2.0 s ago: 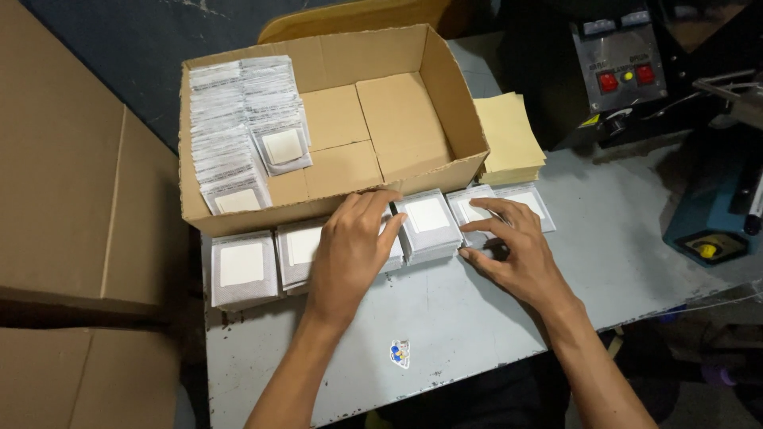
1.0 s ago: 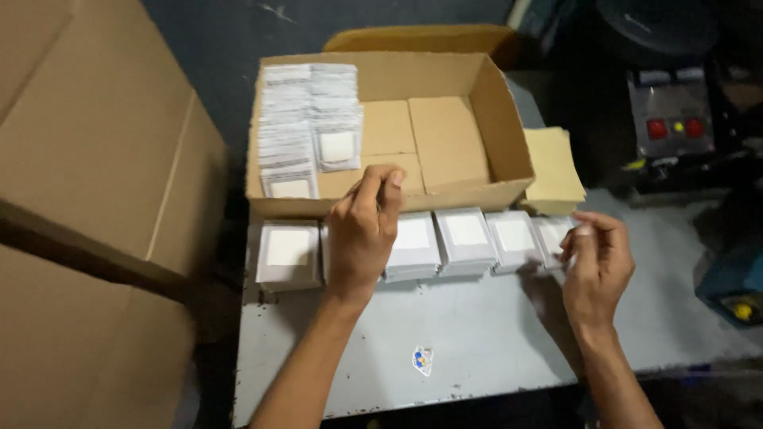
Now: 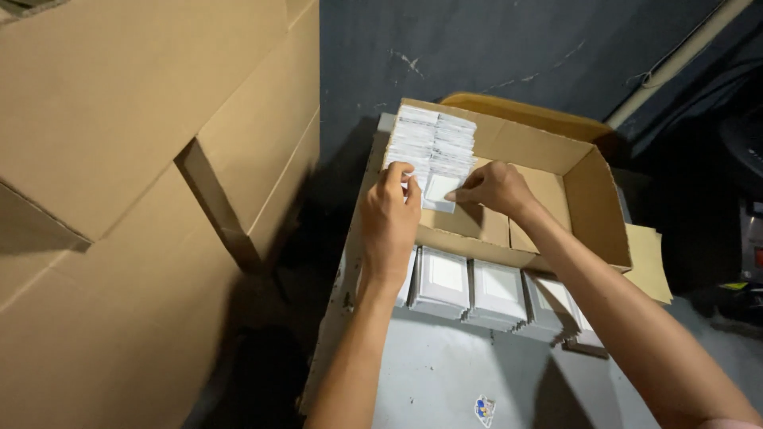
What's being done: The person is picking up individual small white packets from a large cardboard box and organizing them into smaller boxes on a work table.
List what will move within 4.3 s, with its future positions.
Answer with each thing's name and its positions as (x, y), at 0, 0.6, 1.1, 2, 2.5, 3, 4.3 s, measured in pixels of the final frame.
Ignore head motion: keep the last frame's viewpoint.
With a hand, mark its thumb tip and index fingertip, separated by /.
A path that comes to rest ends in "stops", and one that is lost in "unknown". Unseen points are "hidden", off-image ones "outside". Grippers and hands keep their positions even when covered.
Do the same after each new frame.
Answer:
small bunch of white packets: (441, 191) (497, 181) (538, 265) (571, 264) (596, 290) (576, 273) (555, 264)
left hand: (408, 183)/(410, 174) (444, 184)/(436, 177) (543, 245)/(535, 236) (559, 251)/(551, 250) (578, 269)/(570, 271) (566, 241)/(563, 249) (577, 254)/(561, 247)
right hand: (449, 198)/(462, 191) (511, 181)/(524, 162) (552, 253)/(555, 256) (604, 253)/(596, 257) (620, 283)/(598, 238) (588, 277)/(593, 250) (574, 263)/(569, 261)

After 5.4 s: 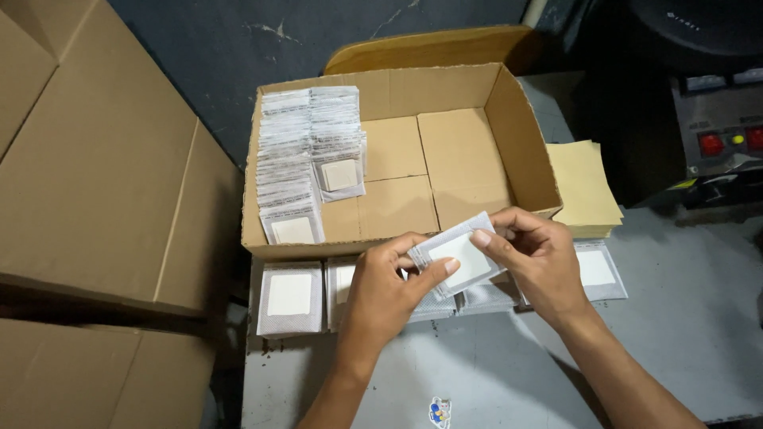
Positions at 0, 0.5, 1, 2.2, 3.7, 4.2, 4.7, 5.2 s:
small bunch of white packets: (458, 256) (448, 246) (444, 245) (450, 223) (456, 214) (453, 227) (465, 226) (472, 221)
left hand: (458, 263)/(451, 257) (449, 252)/(434, 237) (440, 249)/(421, 223) (430, 243)/(397, 204) (448, 248)/(437, 253) (430, 237)/(426, 252) (452, 252)/(441, 260) (463, 266)/(436, 291)
right hand: (473, 236)/(475, 235) (477, 235)/(476, 236) (465, 247)/(482, 194) (462, 248)/(462, 221) (475, 239)/(485, 201) (467, 244)/(469, 235) (480, 238)/(481, 232) (494, 227)/(501, 217)

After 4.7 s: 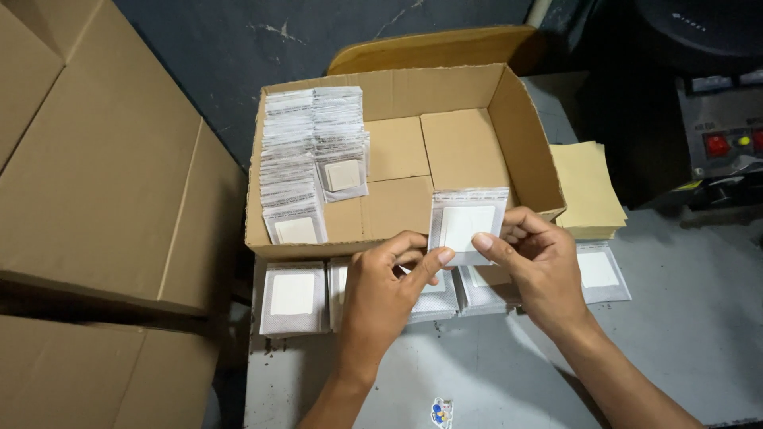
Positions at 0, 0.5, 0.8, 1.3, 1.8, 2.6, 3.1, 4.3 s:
small bunch of white packets: (467, 226) (475, 221) (449, 239) (438, 243) (441, 218) (469, 223) (461, 239) (465, 232)
left hand: (454, 252)/(444, 260) (465, 267)/(439, 291) (474, 279)/(460, 251) (439, 250)/(443, 256) (430, 233)/(408, 214) (454, 260)/(442, 241) (451, 258)/(442, 258) (455, 272)/(442, 243)
right hand: (482, 238)/(484, 232) (497, 228)/(504, 217) (475, 259)/(485, 252) (491, 255)/(518, 185) (481, 246)/(481, 208) (484, 233)/(498, 202) (474, 239)/(490, 193) (480, 231)/(487, 224)

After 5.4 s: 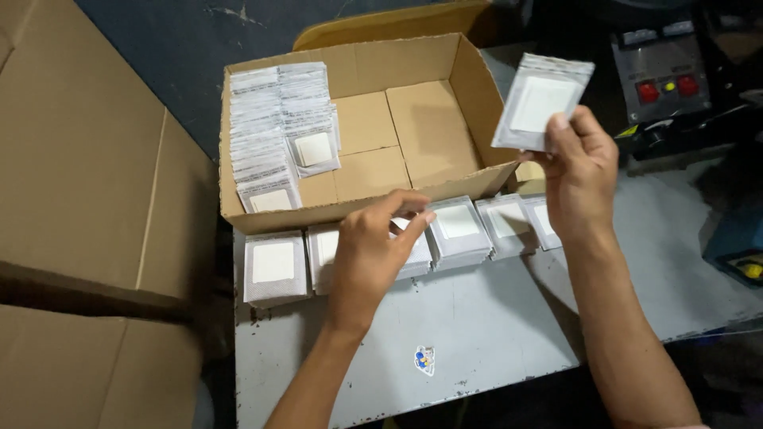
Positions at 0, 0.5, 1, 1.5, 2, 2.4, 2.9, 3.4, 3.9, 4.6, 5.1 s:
small bunch of white packets: (541, 104) (555, 198) (525, 221) (523, 216) (524, 213) (515, 217) (509, 219) stops
left hand: (433, 218)/(427, 201) (461, 249)/(454, 225) (469, 249)/(459, 224) (472, 249)/(461, 224) (474, 248)/(463, 223) (474, 249)/(465, 226) (475, 249)/(465, 223) (477, 250)/(465, 224) (400, 195)/(399, 210) (259, 182)/(256, 148) (237, 186)/(232, 153)
right hand: (556, 116)/(546, 109) (572, 198)/(572, 186) (543, 214)/(545, 192) (542, 205)/(531, 199) (540, 216)/(537, 198) (532, 220)/(538, 197) (525, 231)/(536, 206) (525, 230)/(534, 205) (556, 197)/(558, 200) (418, 169)/(423, 159) (320, 156)/(331, 146)

